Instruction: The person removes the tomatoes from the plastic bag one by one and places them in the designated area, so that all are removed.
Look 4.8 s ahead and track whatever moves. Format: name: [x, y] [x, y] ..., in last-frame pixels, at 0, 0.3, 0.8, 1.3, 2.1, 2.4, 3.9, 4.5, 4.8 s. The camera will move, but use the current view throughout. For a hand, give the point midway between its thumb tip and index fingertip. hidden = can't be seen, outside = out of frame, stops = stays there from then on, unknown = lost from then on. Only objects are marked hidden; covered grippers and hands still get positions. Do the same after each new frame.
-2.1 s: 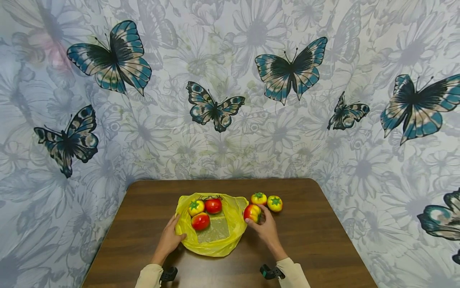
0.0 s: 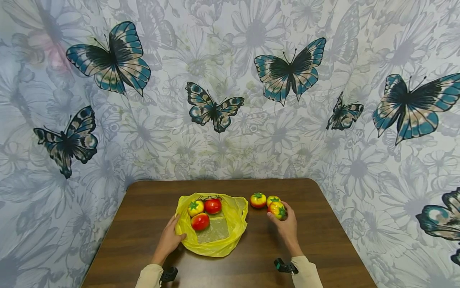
red and yellow tomato: [277, 210] [280, 209] [284, 208] [289, 210] [290, 209] [290, 210] hidden [290, 211] [290, 211]
right hand: [275, 208] [278, 208] [283, 206] [288, 209] [290, 210] [289, 209] [276, 190] [262, 192] [253, 197]

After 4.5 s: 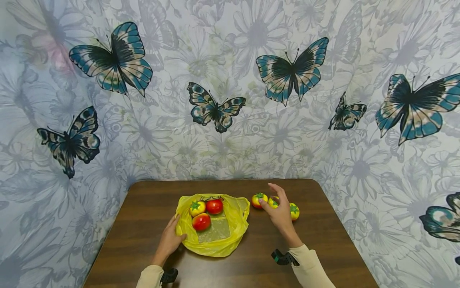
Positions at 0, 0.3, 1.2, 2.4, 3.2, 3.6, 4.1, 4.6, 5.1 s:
right hand: [264, 193] [255, 197] [236, 213] [217, 219] [207, 221] [204, 220] [202, 221] [200, 223] [199, 226]

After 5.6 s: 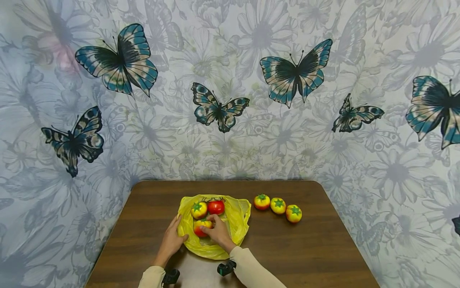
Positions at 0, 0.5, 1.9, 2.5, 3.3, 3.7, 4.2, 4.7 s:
red and yellow tomato: [203, 228] [203, 229] [204, 224] [211, 217] [232, 214] [239, 215] [248, 215] [255, 214]
right hand: [203, 226] [202, 228] [202, 224] [210, 217] [231, 214] [238, 214] [247, 215] [255, 215]

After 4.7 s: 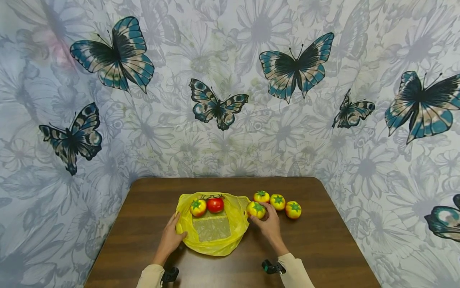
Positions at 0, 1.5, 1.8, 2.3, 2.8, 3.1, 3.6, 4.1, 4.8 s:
right hand: [255, 211] [258, 212] [259, 211] [263, 205] [255, 201] [249, 201] [239, 205] [227, 209] [220, 205]

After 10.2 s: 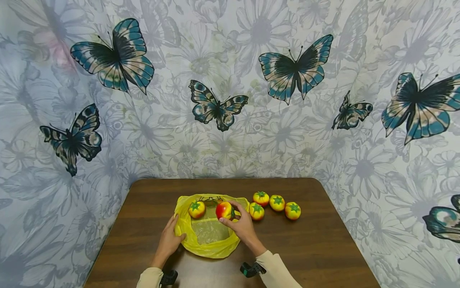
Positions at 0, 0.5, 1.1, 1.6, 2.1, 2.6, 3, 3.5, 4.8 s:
red and yellow tomato: [225, 211] [231, 215] [242, 218] [251, 219] [260, 220] [267, 220] [271, 219] [272, 218] [272, 213]
right hand: [224, 211] [230, 215] [240, 218] [248, 219] [257, 218] [265, 218] [269, 218] [271, 217] [273, 209]

